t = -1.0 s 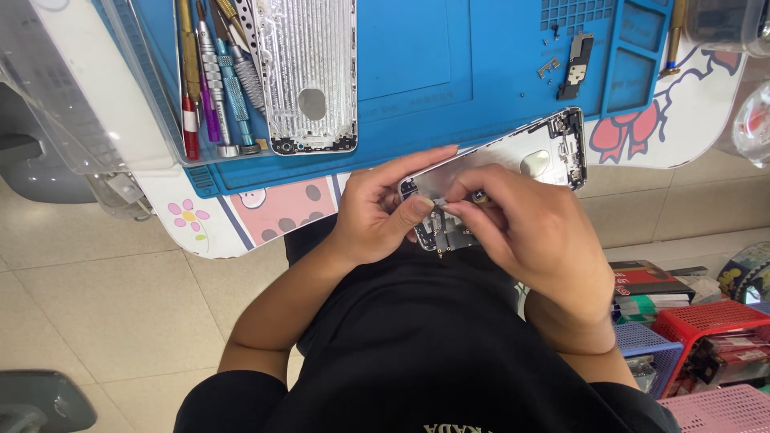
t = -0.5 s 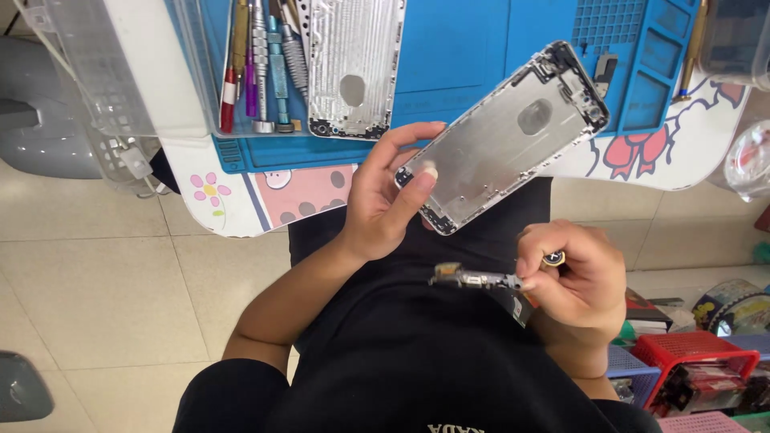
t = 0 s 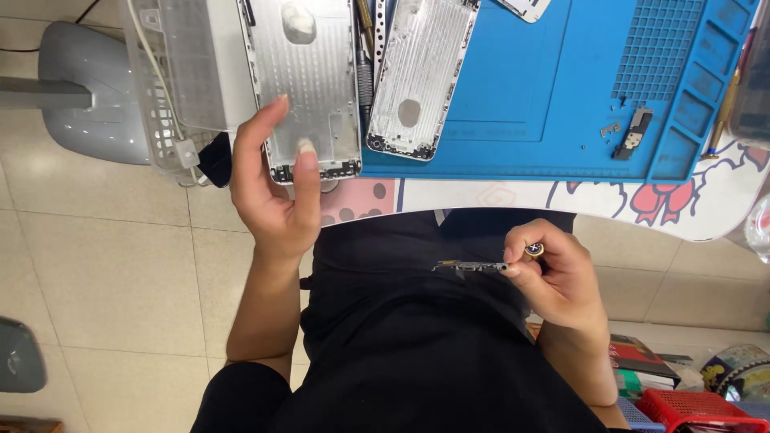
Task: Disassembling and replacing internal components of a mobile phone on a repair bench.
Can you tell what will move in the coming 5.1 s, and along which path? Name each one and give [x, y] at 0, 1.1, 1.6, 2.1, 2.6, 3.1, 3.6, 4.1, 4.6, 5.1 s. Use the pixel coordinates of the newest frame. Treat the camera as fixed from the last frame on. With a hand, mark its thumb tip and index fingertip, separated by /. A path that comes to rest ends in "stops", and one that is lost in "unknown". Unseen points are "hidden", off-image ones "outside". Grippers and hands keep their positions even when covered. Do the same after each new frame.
silver phone housing with dark fittings: [304, 75] [333, 65] [341, 69] stops
shiny ribbed silver phone housing: [422, 70] [422, 70] [422, 70] [425, 63] [426, 60] [486, 74] [476, 154] [469, 224] [460, 236] [504, 232]
charging port flex cable: [473, 267] [476, 241] [483, 242] [486, 243] [482, 242] [493, 236] [517, 251] [525, 242] [504, 226] [539, 205]
brass-capped precision screwdriver: [534, 250] [537, 232] [541, 236] [545, 238] [540, 238] [549, 233] [576, 236] [566, 243] [557, 250] [548, 256]
left hand: [307, 150]/[280, 108] [319, 115]/[292, 81] [380, 115]/[360, 60] [404, 95]/[391, 39] [447, 92]/outside [465, 88]/outside [429, 144]/[469, 111] [462, 226]/[489, 173] [456, 190]/[492, 176] [516, 272]/[538, 188]
right hand: [505, 266]/[513, 259] [508, 244]/[517, 238] [513, 248]/[522, 241] [516, 248]/[526, 242] [513, 248]/[523, 241] [521, 244]/[529, 238] [545, 250]/[553, 242] [559, 235]/[558, 229] [538, 212]/[540, 208] [573, 187]/[563, 189]

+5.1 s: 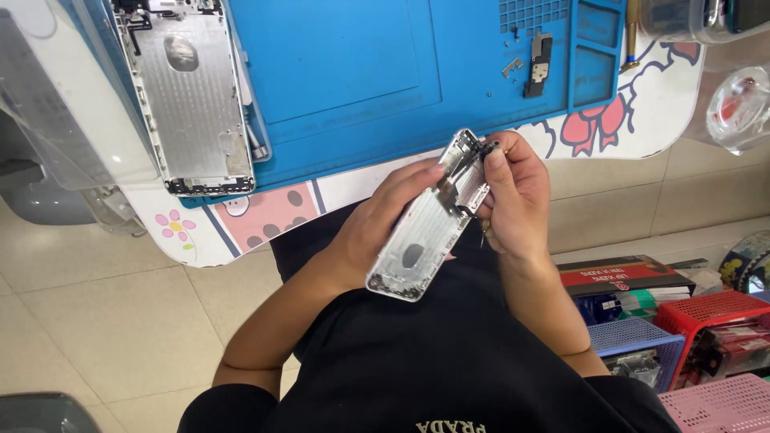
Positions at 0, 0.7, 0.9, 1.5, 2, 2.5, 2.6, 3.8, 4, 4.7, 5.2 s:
shiny ribbed silver phone housing: [433, 216] [335, 157] [341, 151] [356, 156] [367, 149] [351, 144] [352, 142] [342, 131] [343, 129] [357, 130] [360, 131]
charging port flex cable: [467, 178] [527, 157] [490, 236] [392, 249] hidden hidden hidden [376, 211] [376, 210] [398, 207] [402, 208]
brass-capped precision screwdriver: [486, 229] hidden hidden hidden hidden hidden hidden [422, 213] [417, 215] [481, 211] [489, 210]
left hand: [449, 257]/[443, 168] [309, 199]/[398, 143] [294, 182]/[407, 144] [318, 189]/[427, 154] [319, 175]/[428, 150] [308, 153]/[425, 144] [302, 148]/[423, 137] [296, 125]/[407, 112] [298, 123]/[407, 117] [307, 116]/[411, 112] [308, 121]/[410, 105]
right hand: [494, 151]/[487, 155] [568, 188]/[559, 180] [532, 223]/[539, 224] [409, 240]/[410, 228] [390, 241]/[363, 234] [380, 252]/[351, 234] [373, 248]/[353, 231] [375, 233]/[364, 219] [379, 230]/[363, 216] [421, 216]/[413, 194] [422, 210]/[419, 202]

